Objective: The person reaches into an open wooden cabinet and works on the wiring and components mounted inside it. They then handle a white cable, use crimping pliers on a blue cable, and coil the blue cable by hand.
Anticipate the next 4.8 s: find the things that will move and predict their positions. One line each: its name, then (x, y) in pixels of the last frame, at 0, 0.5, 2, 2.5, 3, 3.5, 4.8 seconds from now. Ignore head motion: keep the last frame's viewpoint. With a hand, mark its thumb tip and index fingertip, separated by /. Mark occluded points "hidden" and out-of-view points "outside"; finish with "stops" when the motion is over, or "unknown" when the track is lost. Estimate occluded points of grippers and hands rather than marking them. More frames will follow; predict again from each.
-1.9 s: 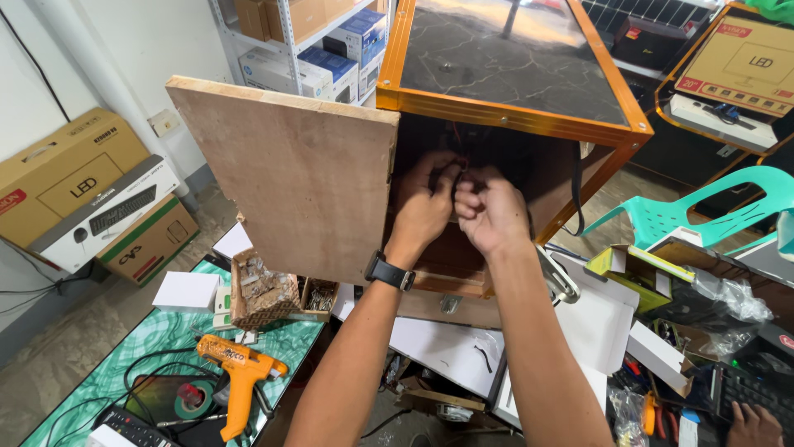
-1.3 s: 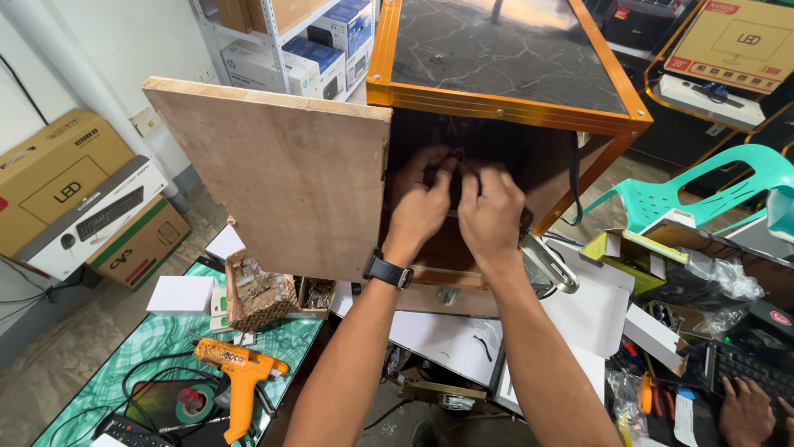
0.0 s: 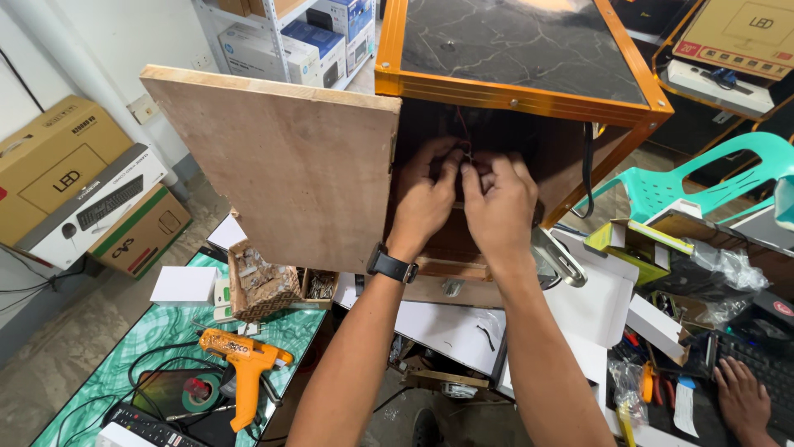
yellow-handled crimping pliers: (624, 420) (624, 420) (624, 420) (624, 420) (624, 420) (624, 420) (611, 408)
short black wire piece: hidden hidden outside outside outside (464, 433) hidden
left hand: (456, 153)/(456, 141) (456, 156)/(458, 144) outside outside outside (458, 442)/(456, 441) (592, 416)/(591, 406)
right hand: (470, 167)/(479, 166) (473, 161)/(472, 169) (480, 446)/(475, 429) outside outside outside/(483, 434) (592, 410)/(619, 401)

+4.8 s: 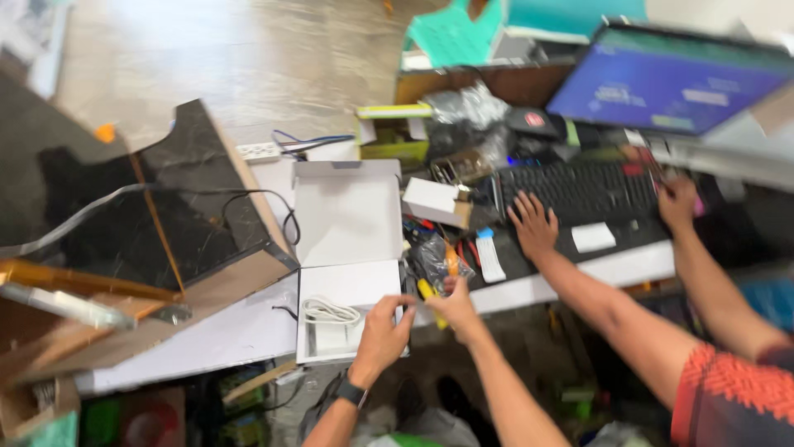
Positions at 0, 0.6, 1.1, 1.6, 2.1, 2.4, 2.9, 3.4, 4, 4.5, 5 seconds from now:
yellow-handled crimping pliers: (429, 291) (483, 427) outside outside outside outside outside outside outside outside outside
left hand: (411, 312)/(410, 302) (489, 383)/(496, 395) outside outside outside outside outside outside outside outside outside
right hand: (418, 300)/(443, 273) (463, 443)/(484, 405) outside outside outside outside outside outside outside outside outside

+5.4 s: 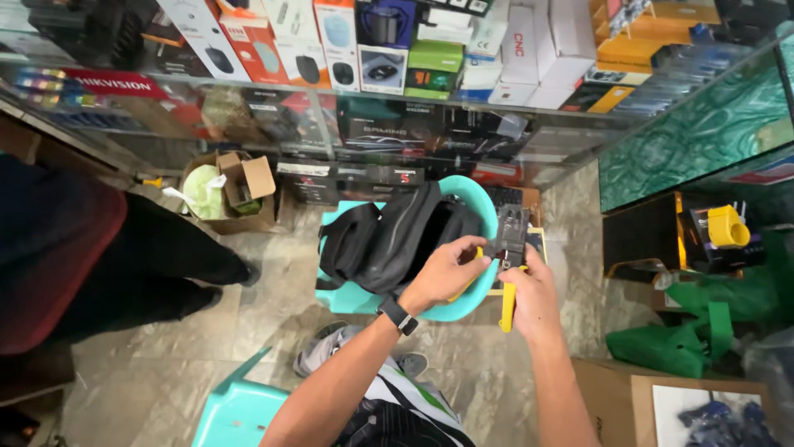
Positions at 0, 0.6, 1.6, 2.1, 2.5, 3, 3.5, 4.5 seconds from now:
yellow-handled crimping pliers: (506, 258) (729, 409) outside outside outside outside outside hidden
left hand: (486, 264)/(485, 248) (712, 408)/(707, 402) outside outside outside outside outside outside
right hand: (504, 276)/(503, 245) (725, 419)/(745, 405) outside outside outside outside outside unknown

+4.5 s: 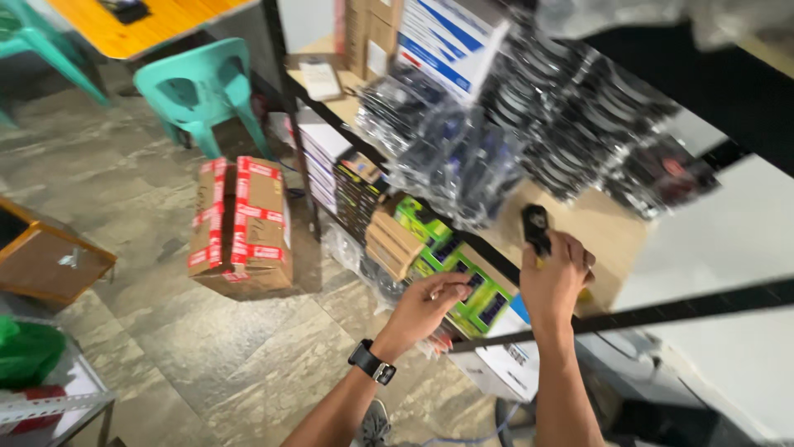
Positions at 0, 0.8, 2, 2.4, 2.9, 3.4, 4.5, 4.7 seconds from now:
clear plastic connector bag: hidden hidden (333, 247) (345, 250) (349, 249) (350, 247) (343, 255) (343, 255)
left hand: (466, 285)/(473, 274) (217, 248)/(228, 242) (333, 259)/(337, 255) (333, 257)/(339, 240) (330, 262)/(336, 239) (332, 263)/(338, 239) (326, 244)/(340, 239) (314, 245)/(333, 239)
right hand: (525, 249)/(544, 233) (233, 245)/(236, 234) (353, 268)/(349, 260) (353, 265)/(351, 256) (338, 256)/(350, 245) (338, 254)/(345, 241) (339, 252)/(338, 248) (327, 253)/(324, 250)

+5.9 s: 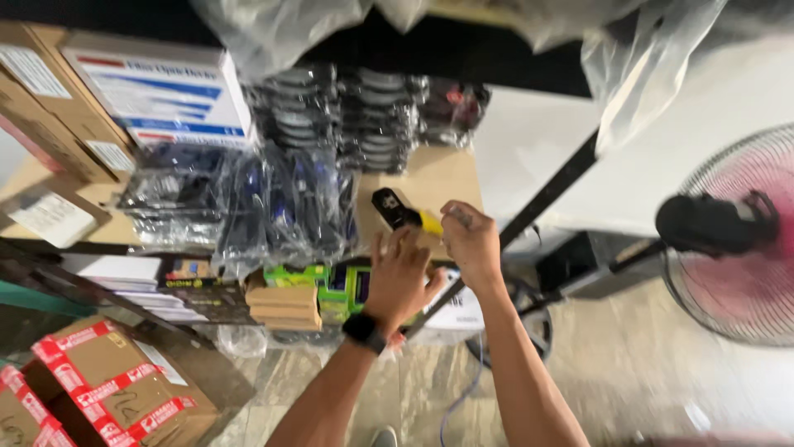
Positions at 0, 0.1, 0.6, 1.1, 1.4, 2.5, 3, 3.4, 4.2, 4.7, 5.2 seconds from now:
blue network cable: (471, 387) (471, 387) (471, 387) (471, 387) (471, 387) (471, 387) (471, 387) (552, 301) (714, 340) outside outside
handful of clear plastic connectors: (460, 219) (446, 208) (409, 216) (409, 214) hidden hidden hidden hidden (442, 223) stops
left hand: (437, 266)/(425, 249) (411, 260)/(403, 248) (382, 258)/(379, 227) (398, 258)/(398, 222) (416, 275)/(416, 252) (525, 319)/(527, 308) (504, 293)/(506, 272) (518, 321)/(513, 319) (601, 290)/(608, 312) (684, 261)/(695, 278) (675, 410)/(675, 418)
right hand: (448, 220)/(442, 216) (439, 212)/(436, 205) (405, 217)/(398, 205) (406, 225)/(395, 194) (426, 220)/(422, 205) (529, 334)/(530, 318) (530, 340)/(531, 326) (525, 331)/(516, 334) (545, 371)/(536, 377) (546, 438)/(533, 428) outside/(747, 338)

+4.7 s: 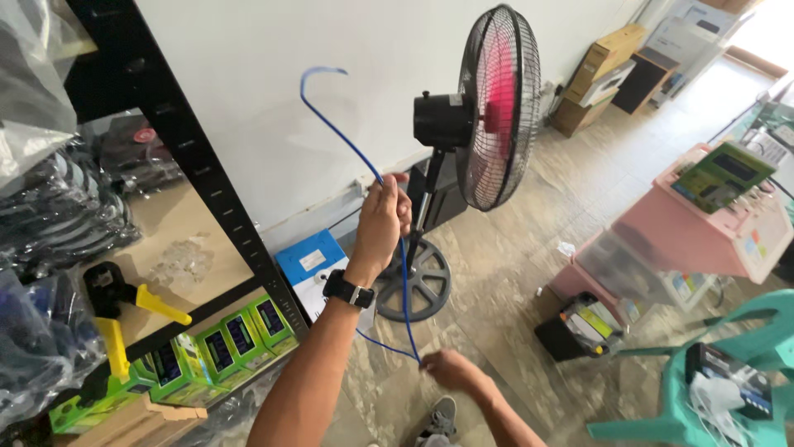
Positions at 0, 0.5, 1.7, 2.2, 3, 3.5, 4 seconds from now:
blue network cable: (403, 258) (561, 272) (665, 265) (651, 260) (594, 256) (567, 268) (572, 272)
left hand: (390, 178)/(409, 185) (462, 287)/(469, 291) (493, 248)/(499, 234) (504, 275)/(513, 263) (519, 286)/(532, 261) (522, 294)/(541, 266) (537, 283)/(552, 269)
right hand: (414, 368)/(404, 367) (496, 207)/(458, 209) (487, 277)/(476, 269) (536, 244)/(530, 216) (552, 253)/(542, 246) (561, 262)/(548, 260) (587, 253)/(574, 266)

